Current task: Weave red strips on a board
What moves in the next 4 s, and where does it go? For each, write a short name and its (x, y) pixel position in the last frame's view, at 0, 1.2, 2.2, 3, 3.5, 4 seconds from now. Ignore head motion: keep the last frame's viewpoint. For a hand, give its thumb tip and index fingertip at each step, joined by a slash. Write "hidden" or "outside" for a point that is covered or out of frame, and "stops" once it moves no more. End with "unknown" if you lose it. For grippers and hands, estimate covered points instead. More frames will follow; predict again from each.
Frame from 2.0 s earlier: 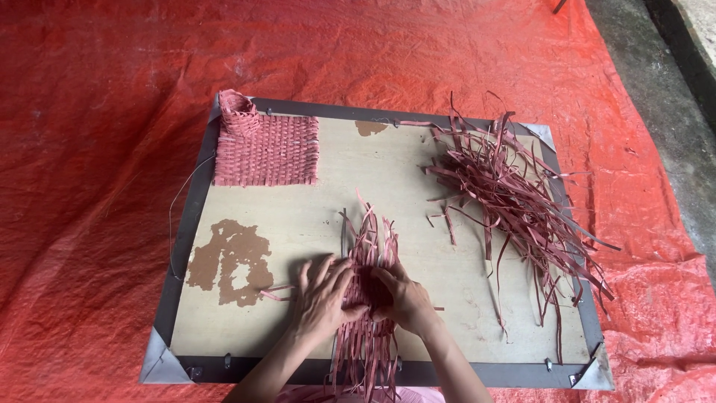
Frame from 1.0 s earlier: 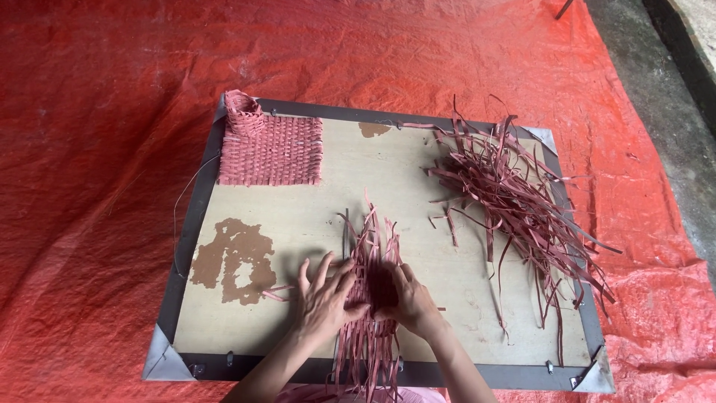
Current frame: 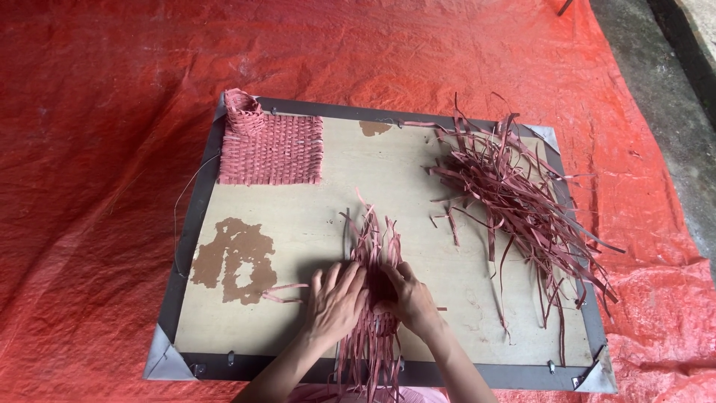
left hand: (365, 292)/(362, 267) (365, 295)/(367, 268) (367, 295)/(371, 267) (366, 294)/(371, 266) (367, 294)/(371, 265) (378, 293)/(378, 265)
right hand: (376, 309)/(383, 263) (381, 302)/(390, 257) (388, 266)/(398, 270) (402, 278)/(397, 266) (399, 278)/(396, 263) (397, 276)/(399, 269)

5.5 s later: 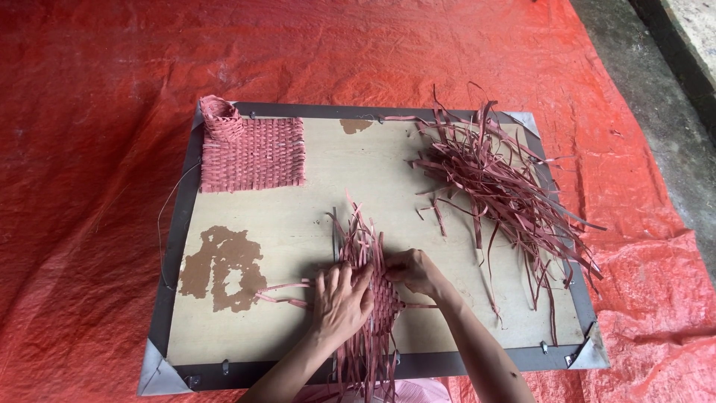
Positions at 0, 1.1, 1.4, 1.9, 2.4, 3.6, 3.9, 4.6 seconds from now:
left hand: (370, 292)/(370, 264) (369, 294)/(368, 268) (368, 294)/(369, 268) (369, 294)/(368, 270) (350, 285)/(355, 264) (344, 289)/(349, 271) stops
right hand: (390, 278)/(383, 279) (397, 271)/(379, 267) (391, 271)/(379, 268) (405, 266)/(394, 260) (375, 290)/(372, 267) (378, 278)/(365, 270) (386, 284)/(372, 275) (381, 283)/(368, 277)

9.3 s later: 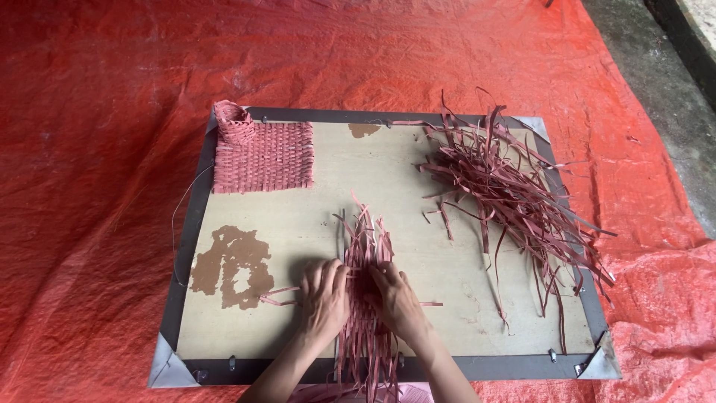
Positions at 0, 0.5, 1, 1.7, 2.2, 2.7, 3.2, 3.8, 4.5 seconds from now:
left hand: (341, 287)/(344, 267) (341, 291)/(343, 267) (342, 277)/(341, 253) (347, 269)/(349, 269) (348, 264)/(357, 250) (356, 249)/(350, 240) (362, 247)/(360, 247) (365, 269)/(365, 255) (351, 270)/(354, 266)
right hand: (371, 289)/(369, 265) (372, 287)/(367, 265) (368, 291)/(365, 264) (365, 275)/(349, 264) (368, 271)/(352, 265) (359, 273)/(349, 266) (358, 277)/(358, 270) (369, 263)/(366, 264) (362, 263)/(361, 259)

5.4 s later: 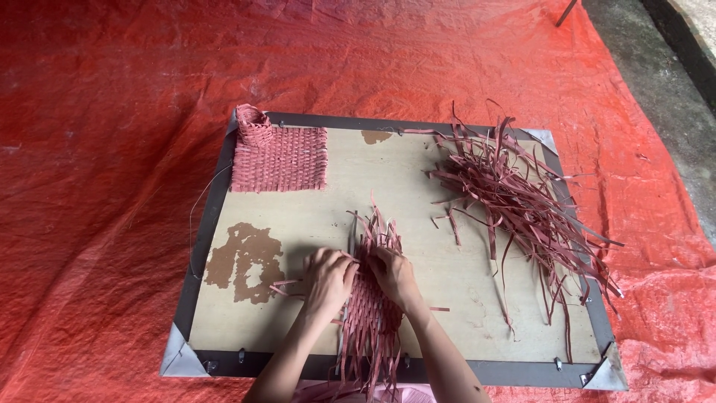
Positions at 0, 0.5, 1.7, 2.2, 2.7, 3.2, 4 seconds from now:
right hand: (368, 260)/(368, 258) (368, 267)/(367, 261) (372, 263)/(358, 258) (379, 287)/(377, 267) (376, 291)/(378, 266) stops

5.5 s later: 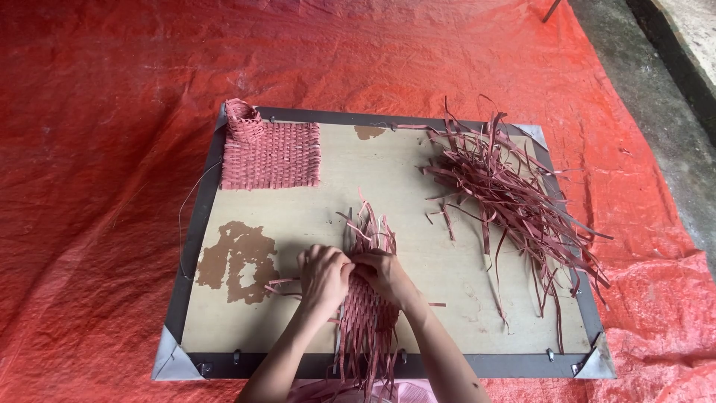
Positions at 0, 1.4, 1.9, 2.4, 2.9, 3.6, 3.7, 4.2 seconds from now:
left hand: (349, 266)/(344, 267) (354, 246)/(359, 246) (353, 247)/(355, 246) (357, 252)/(359, 250) (355, 258)/(360, 244) (357, 266)/(360, 266) (353, 262)/(361, 263) (342, 265)/(360, 260)
right hand: (353, 267)/(346, 261) (363, 268)/(361, 265) (361, 267)/(357, 263) (360, 266)/(356, 262) (360, 265)/(358, 262) stops

